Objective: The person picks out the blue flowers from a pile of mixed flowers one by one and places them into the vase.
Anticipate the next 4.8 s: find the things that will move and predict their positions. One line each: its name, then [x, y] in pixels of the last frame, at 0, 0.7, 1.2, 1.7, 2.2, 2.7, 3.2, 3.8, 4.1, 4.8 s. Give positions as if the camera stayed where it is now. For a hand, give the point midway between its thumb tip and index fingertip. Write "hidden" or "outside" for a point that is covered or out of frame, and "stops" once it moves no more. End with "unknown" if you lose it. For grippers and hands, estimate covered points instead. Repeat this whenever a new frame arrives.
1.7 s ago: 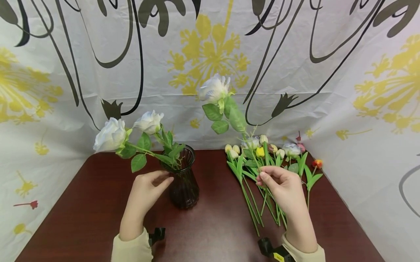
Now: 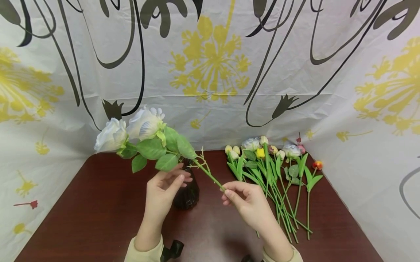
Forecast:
pale blue rose with leafy stem: [180, 146] [170, 154] [171, 155] [170, 156] [169, 157] [161, 156] [143, 154] [118, 154] [109, 157] [92, 162]
left hand: [188, 171] [195, 175] [198, 177] [199, 178] [199, 179] [190, 174] [176, 170] [157, 166] [151, 166] [138, 165]
right hand: [226, 192] [217, 196] [216, 196] [215, 196] [215, 197] [213, 198] [212, 199] [212, 196] [211, 194] [205, 184]

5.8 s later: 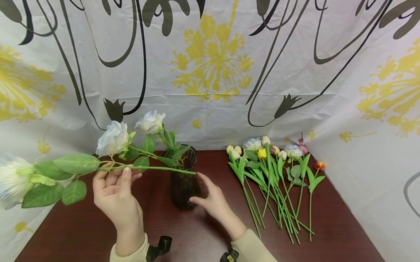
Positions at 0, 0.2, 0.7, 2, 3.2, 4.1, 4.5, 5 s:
pale blue rose with leafy stem: [79, 165] [77, 165] [74, 166] [64, 172] [105, 164] [128, 157] [128, 157] [143, 157]
left hand: [125, 165] [125, 165] [122, 165] [116, 166] [144, 162] [158, 162] [158, 162] [169, 163]

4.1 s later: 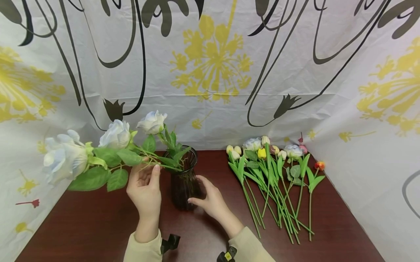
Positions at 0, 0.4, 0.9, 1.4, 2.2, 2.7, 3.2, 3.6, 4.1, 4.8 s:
pale blue rose with leafy stem: [127, 158] [128, 157] [143, 158] [144, 160] stops
left hand: [158, 162] [158, 162] [169, 164] [169, 164] [173, 166] [170, 170] [168, 168] [172, 170] [179, 173] [182, 174]

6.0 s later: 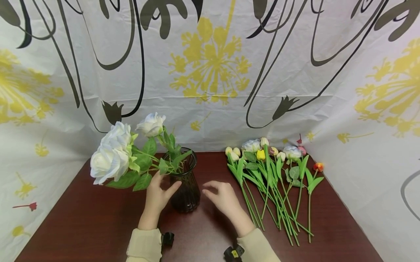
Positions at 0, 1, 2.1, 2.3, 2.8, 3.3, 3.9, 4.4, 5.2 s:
right hand: [207, 188] [236, 170] [299, 165] [305, 167] [306, 174] [303, 185] [299, 195] [295, 198] [289, 199]

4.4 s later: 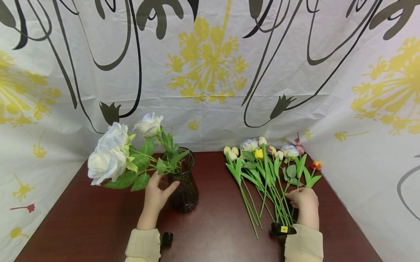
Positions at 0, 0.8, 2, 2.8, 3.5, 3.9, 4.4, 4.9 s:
pale blue rose with leafy stem: [289, 181] [288, 182] [291, 176] [296, 165] [297, 156] [293, 153] [286, 149] [282, 148]
right hand: [293, 196] [287, 198] [293, 191] [297, 183] [295, 174] [291, 172] [284, 170] [281, 170]

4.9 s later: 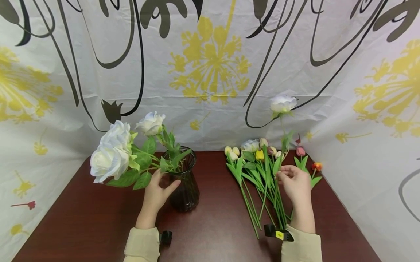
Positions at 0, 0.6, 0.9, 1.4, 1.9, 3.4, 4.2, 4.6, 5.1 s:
pale blue rose with leafy stem: [284, 148] [276, 146] [273, 145] [267, 144] [262, 143] [221, 149] [198, 162] [193, 164] [192, 165]
left hand: [179, 175] [180, 174] [180, 177] [181, 177] [179, 182] [188, 176] [195, 176] [204, 181] [208, 185]
right hand: [283, 171] [278, 169] [274, 170] [269, 171] [266, 172] [239, 186] [222, 196] [220, 197] [217, 197]

